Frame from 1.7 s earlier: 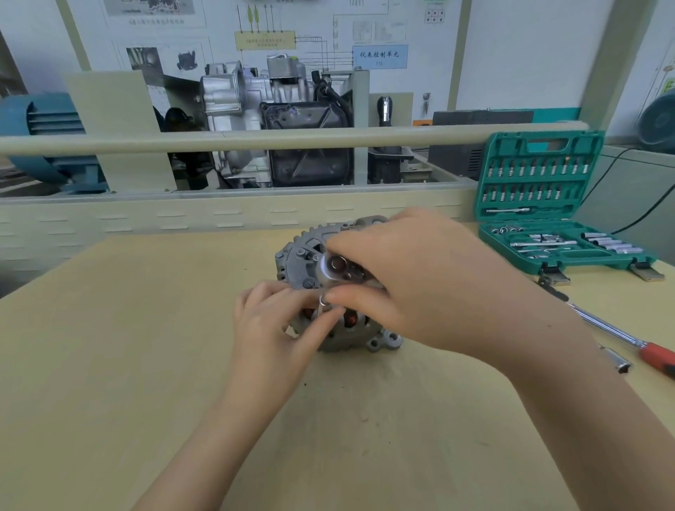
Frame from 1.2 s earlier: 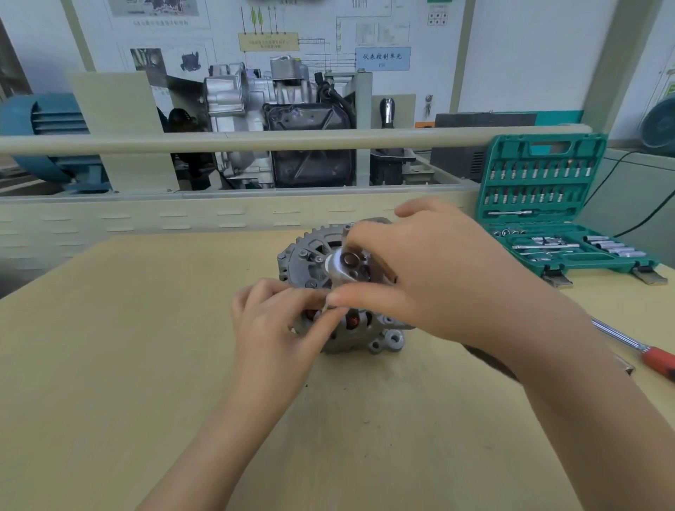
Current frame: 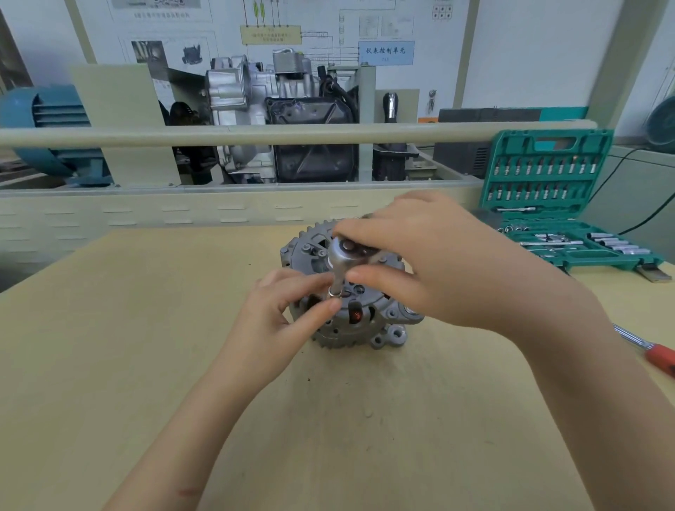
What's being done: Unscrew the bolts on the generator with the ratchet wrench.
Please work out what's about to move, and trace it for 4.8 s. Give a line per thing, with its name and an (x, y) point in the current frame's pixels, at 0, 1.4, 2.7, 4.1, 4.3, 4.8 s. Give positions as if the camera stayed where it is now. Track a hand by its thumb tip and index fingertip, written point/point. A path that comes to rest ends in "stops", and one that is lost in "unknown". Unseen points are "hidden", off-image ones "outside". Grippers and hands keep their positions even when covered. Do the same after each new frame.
green-handled ratchet wrench with socket extension: (348, 252) (353, 252) (345, 258) (283, 224) (320, 239) (333, 238)
left hand: (343, 304)/(352, 289) (349, 297)/(346, 298) (350, 299)/(340, 288) (334, 301)/(332, 301) (335, 294)/(333, 312) (348, 296)/(343, 307)
right hand: (340, 266)/(334, 254) (327, 274)/(335, 244) (332, 268)/(322, 251) (322, 281)/(296, 288) (314, 264)/(294, 223) (324, 256)/(354, 271)

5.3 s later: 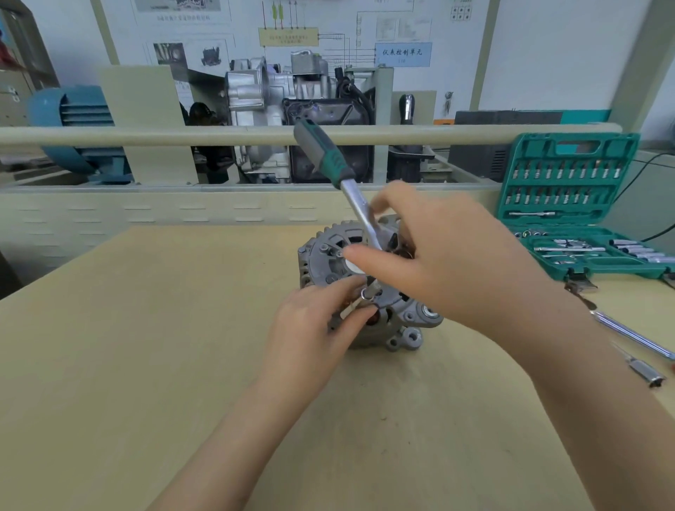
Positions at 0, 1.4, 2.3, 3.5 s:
green-handled ratchet wrench with socket extension: (376, 236) (362, 250) (366, 251) (371, 247)
left hand: (377, 302)/(367, 290) (362, 293)/(352, 306) (365, 294)/(362, 290) (370, 303)/(354, 302)
right hand: (344, 247)/(364, 231) (357, 265)/(356, 246) (356, 258)/(353, 246) (344, 268)/(356, 243)

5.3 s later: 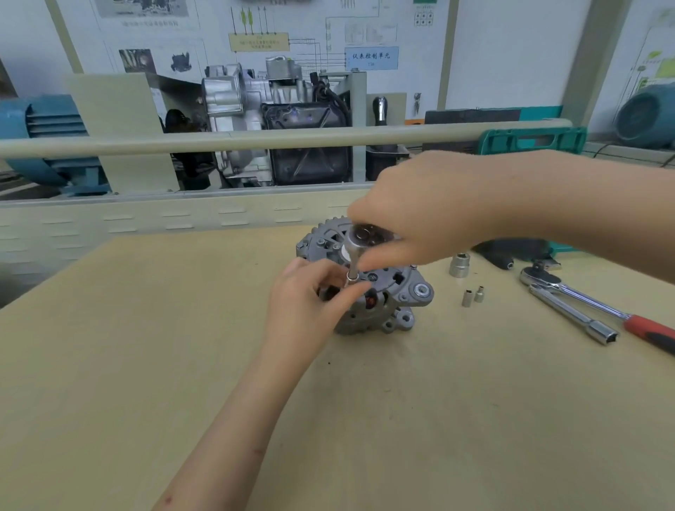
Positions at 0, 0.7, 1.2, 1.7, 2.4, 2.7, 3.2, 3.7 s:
left hand: (367, 282)/(355, 288) (351, 298)/(341, 301) (365, 295)/(363, 287) (360, 283)/(358, 284) (357, 277)/(357, 271) (360, 278)/(357, 270) stops
right hand: (352, 257)/(373, 237) (367, 255)/(376, 234) (350, 251)/(374, 229) (359, 244)/(364, 232) (356, 243)/(358, 228) (355, 247)/(361, 232) (356, 245)/(364, 233) (355, 245)/(357, 232)

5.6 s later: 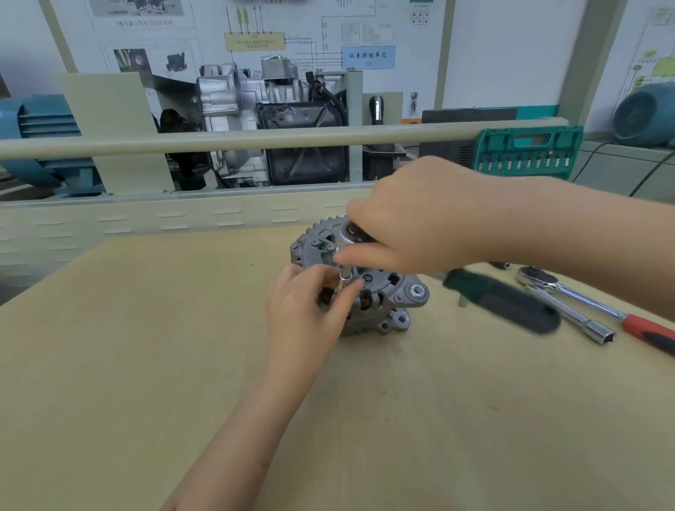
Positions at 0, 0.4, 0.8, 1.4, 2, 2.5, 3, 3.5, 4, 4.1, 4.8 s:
green-handled ratchet wrench with socket extension: (356, 233) (343, 229) (345, 235) (352, 227) (357, 221) (356, 220) (350, 220) (356, 218) (359, 219) (353, 228) (357, 233)
left hand: (359, 278)/(345, 285) (350, 275)/(342, 289) (354, 280)/(349, 281) (355, 278)/(343, 286) (360, 280)/(343, 288) (362, 284)/(342, 294) (359, 281)/(336, 296) (360, 283)/(343, 293) (361, 286)/(337, 296) (359, 293)/(337, 296) (349, 296)/(337, 312)
right hand: (336, 246)/(372, 239) (324, 242)/(365, 225) (333, 247)/(352, 237) (334, 241)/(358, 226) (332, 247)/(373, 222) (334, 242)/(360, 230) (335, 237)/(360, 229) (321, 243)/(378, 226) (318, 237)/(384, 224) (321, 242)/(375, 227) (333, 247)/(366, 232)

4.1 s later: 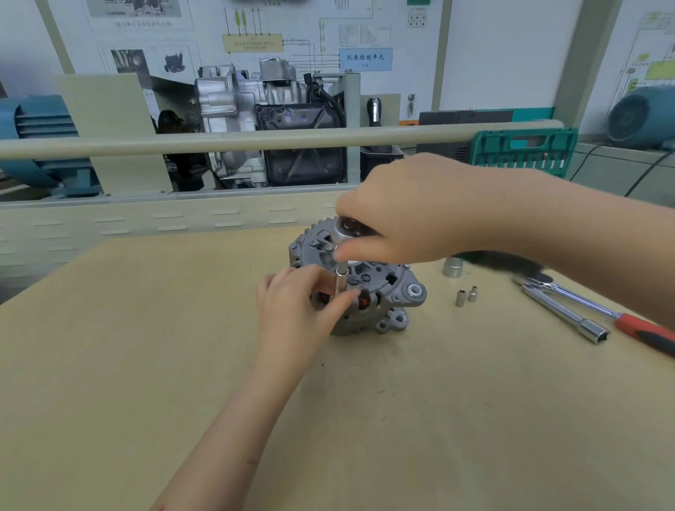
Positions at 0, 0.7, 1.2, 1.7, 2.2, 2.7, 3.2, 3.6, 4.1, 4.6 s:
green-handled ratchet wrench with socket extension: (351, 229) (356, 234) (349, 228) (353, 223) (335, 237) (343, 236) stops
left hand: (357, 293)/(336, 296) (348, 296)/(336, 311) (356, 291)/(339, 310) (352, 290)/(348, 303) (349, 291)/(345, 304) (352, 290)/(349, 304) (351, 292)/(346, 313) (354, 293)/(346, 310) stops
right hand: (320, 242)/(373, 228) (332, 247)/(364, 232) (342, 249)/(319, 224) (346, 243)/(321, 221) (325, 242)/(326, 233) (332, 244)/(352, 241) (332, 240)/(352, 236) (341, 233)/(339, 231) stops

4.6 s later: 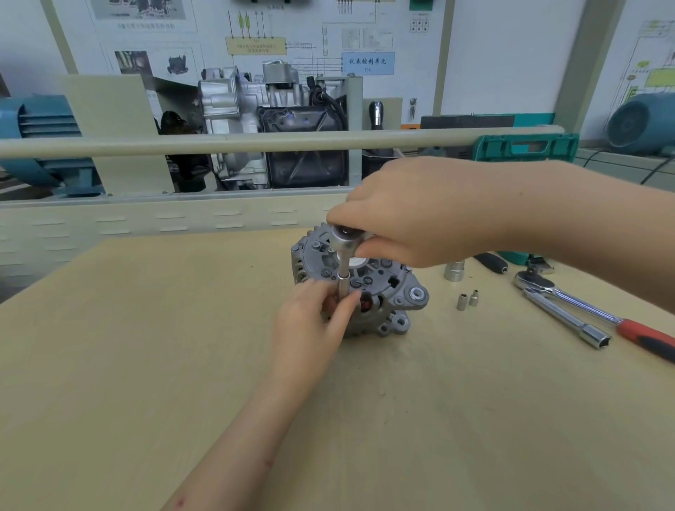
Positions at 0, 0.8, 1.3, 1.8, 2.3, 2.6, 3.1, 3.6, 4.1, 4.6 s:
left hand: (356, 292)/(344, 311) (358, 293)/(338, 312) (357, 295)/(341, 313) (356, 297)/(344, 313) (356, 293)/(342, 312) (361, 290)/(337, 310) (361, 290)/(333, 312) (352, 297)/(332, 323) (355, 291)/(342, 310) (355, 293)/(351, 304)
right hand: (346, 239)/(345, 231) (340, 242)/(351, 234) (339, 244)/(353, 233) (346, 247)/(364, 236) (347, 239)/(348, 229) (339, 240)/(360, 230) (334, 237)/(357, 228) (346, 248)/(369, 234) (340, 242)/(337, 225) (346, 241)/(347, 230)

